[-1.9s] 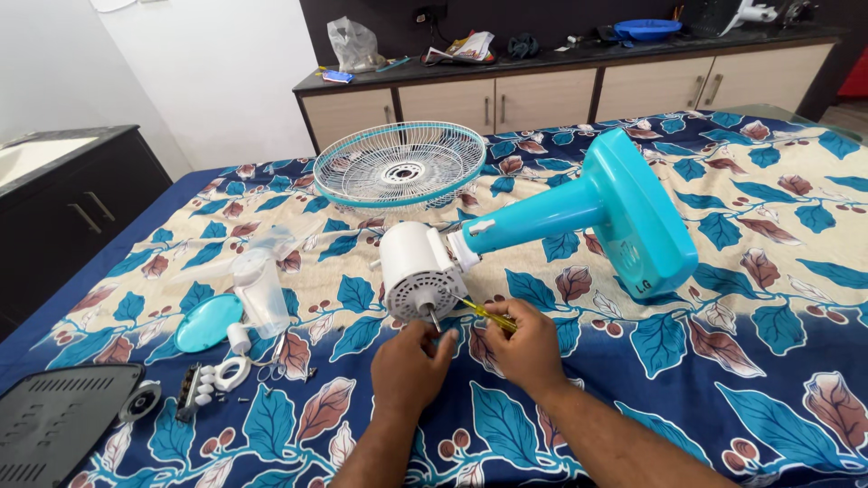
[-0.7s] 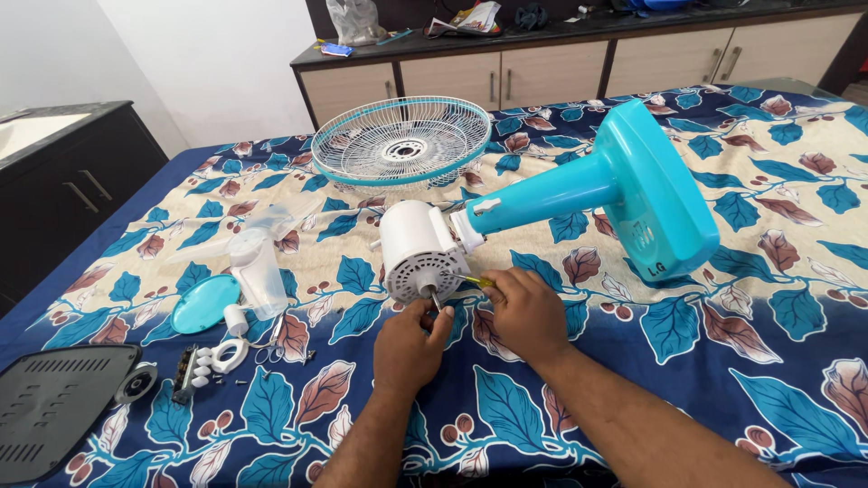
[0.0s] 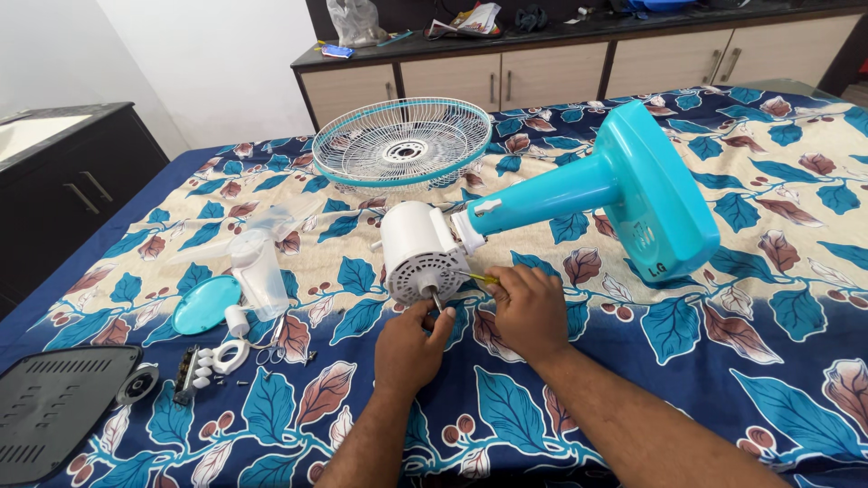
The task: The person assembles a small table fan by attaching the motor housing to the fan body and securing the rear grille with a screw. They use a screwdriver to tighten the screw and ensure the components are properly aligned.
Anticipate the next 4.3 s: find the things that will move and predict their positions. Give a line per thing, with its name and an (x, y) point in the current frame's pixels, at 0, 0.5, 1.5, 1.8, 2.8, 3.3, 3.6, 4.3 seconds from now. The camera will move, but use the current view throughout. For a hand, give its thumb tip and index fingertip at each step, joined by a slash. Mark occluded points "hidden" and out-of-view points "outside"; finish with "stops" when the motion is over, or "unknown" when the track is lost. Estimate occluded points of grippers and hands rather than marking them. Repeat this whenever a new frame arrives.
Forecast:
yellow screwdriver: (486, 279) (477, 287) (500, 276) (501, 270) (460, 348) (443, 361) (348, 372) (335, 372)
left hand: (451, 312)/(440, 314) (452, 311)/(440, 312) (430, 278)/(433, 279) (440, 278)/(435, 278) (282, 360)/(276, 356) (280, 365)/(272, 352) (264, 368)/(258, 352) (309, 383)/(299, 366)
right hand: (489, 286)/(487, 273) (480, 296)/(479, 283) (495, 280)/(496, 270) (501, 274)/(504, 263) (453, 363)/(458, 340) (444, 374)/(442, 356) (353, 382)/(351, 366) (353, 324)/(332, 306)

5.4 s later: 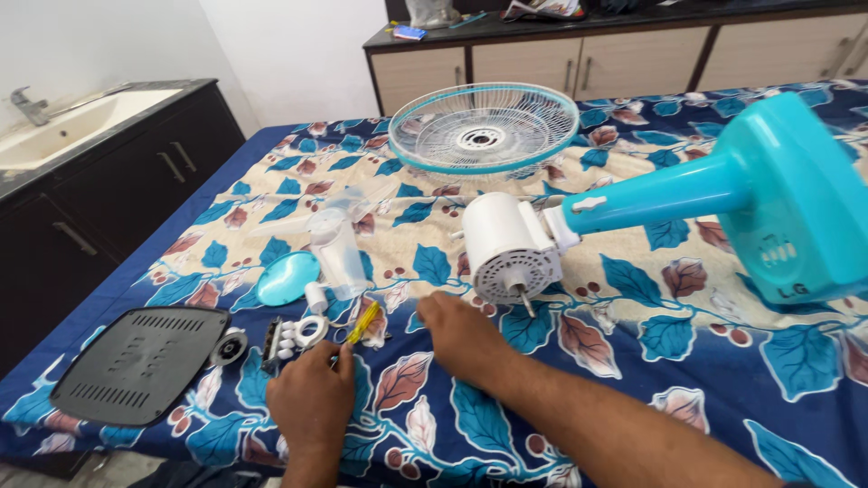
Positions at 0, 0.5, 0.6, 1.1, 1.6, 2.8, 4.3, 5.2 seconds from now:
teal table fan body with white motor: (671, 192) (671, 192) (671, 192) (671, 192) (672, 190) (646, 156) stops
left hand: (346, 346)/(338, 358) (357, 347)/(345, 352) (359, 350)/(347, 352) (479, 316)/(481, 315) (515, 288)/(532, 302) (498, 219)/(504, 223) (499, 218)/(509, 234) (502, 224)/(515, 241)
right hand: (433, 325)/(426, 320) (530, 331)/(528, 322) (567, 303)/(566, 294) (569, 297)/(572, 290) (585, 283)/(582, 277) (502, 212)/(503, 164) (514, 225)/(514, 159) (510, 195)/(505, 184)

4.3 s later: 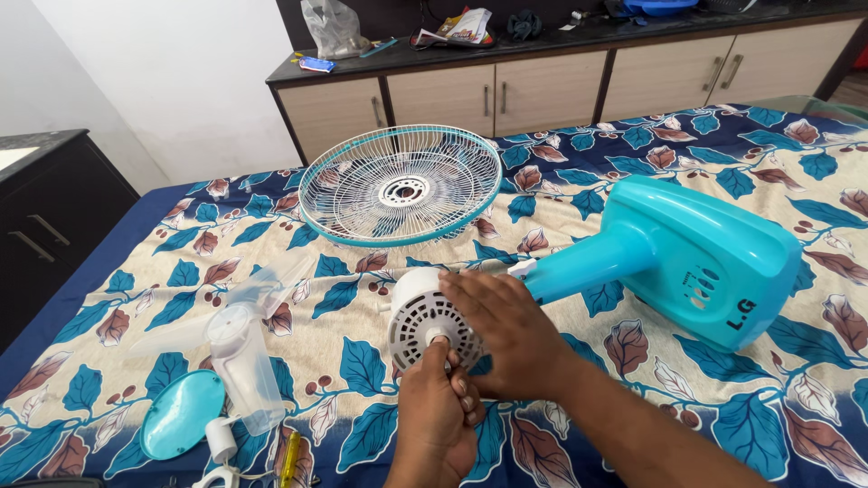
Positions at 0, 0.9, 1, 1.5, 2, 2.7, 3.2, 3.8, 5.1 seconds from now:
left hand: (439, 339)/(454, 361) (443, 343)/(462, 365) stops
right hand: (459, 358)/(449, 283) (449, 318)/(442, 305) (447, 319)/(440, 305) (446, 322)/(447, 314) (441, 326)/(438, 308) (437, 335)/(444, 318) (442, 335)/(449, 322) (444, 334)/(450, 321) (448, 328)/(448, 319)

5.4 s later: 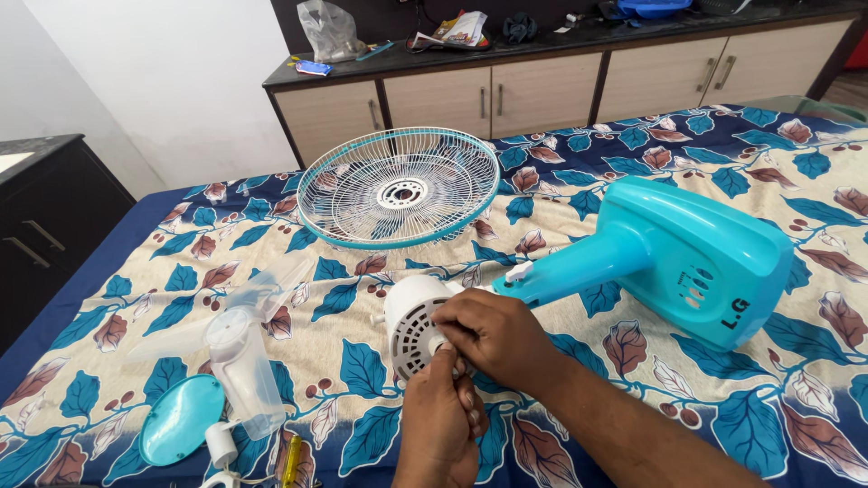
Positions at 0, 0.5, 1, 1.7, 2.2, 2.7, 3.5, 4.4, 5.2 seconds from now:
left hand: (444, 348)/(462, 370) (442, 347)/(460, 371) (442, 347)/(460, 373) (446, 351)/(465, 376) (444, 352)/(464, 378) (449, 359)/(464, 386) (456, 372)/(472, 402) (453, 378)/(468, 405) (457, 397)/(473, 425)
right hand: (440, 330)/(439, 316) (434, 332)/(437, 325) (437, 332)/(440, 311) (440, 335)/(444, 310) (440, 333)/(444, 307) (443, 339)/(433, 297) (444, 349)/(433, 317) (364, 473)/(351, 443) outside

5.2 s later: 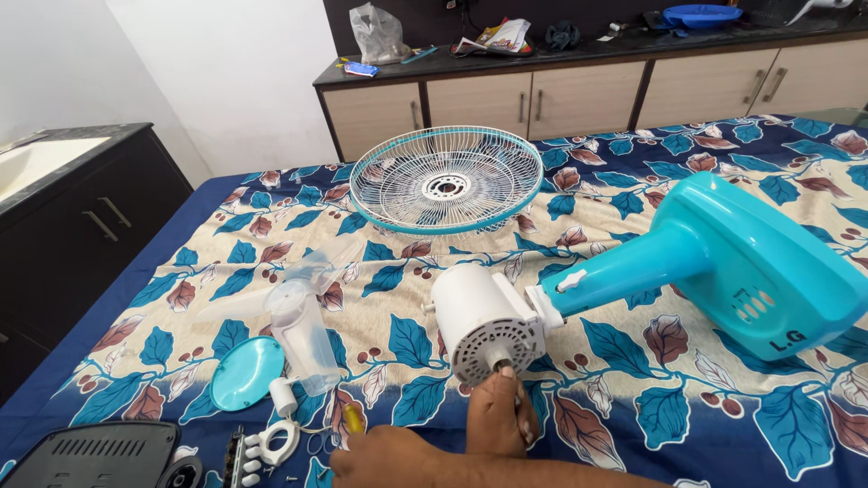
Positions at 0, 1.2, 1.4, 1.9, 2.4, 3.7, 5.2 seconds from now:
teal table fan body with white motor: (640, 266) (665, 292) (665, 294) (670, 296) (673, 306) (664, 301) (667, 302)
yellow screwdriver: (355, 430) (538, 413) (526, 408) (521, 394) (531, 400) (519, 384) (530, 403)
left hand: (504, 369)/(518, 396) (504, 389)/(518, 422) (508, 389)/(526, 415) (512, 393)/(532, 415) (515, 396)/(533, 422) (512, 394)/(529, 416) (520, 409)/(543, 421)
right hand: outside/(357, 483) (537, 421)/(533, 378) (533, 433)/(520, 412) (537, 423)/(534, 404) (541, 426)/(543, 408) (520, 407)/(524, 403) (526, 394)/(525, 405)

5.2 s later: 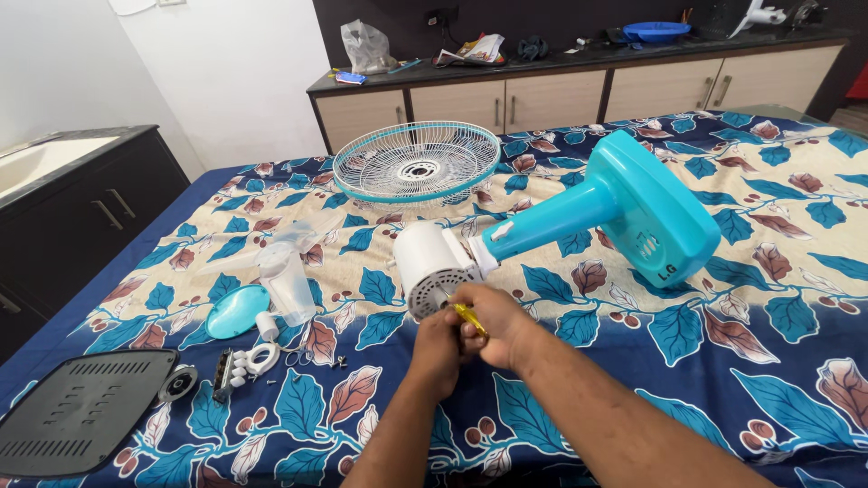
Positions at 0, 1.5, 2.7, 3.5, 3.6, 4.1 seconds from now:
teal table fan body with white motor: (560, 217) (560, 218) (550, 196) stops
yellow screwdriver: (467, 314) (458, 322) (473, 290) (478, 287) (481, 288) (485, 276)
left hand: (454, 311)/(470, 316) (482, 351)/(454, 323) (438, 334)/(427, 295) stops
right hand: (458, 298)/(457, 306) (456, 297)/(450, 314) (477, 290)/(476, 307) (482, 279)/(487, 291) (483, 277)/(483, 295) (489, 284)/(500, 286)

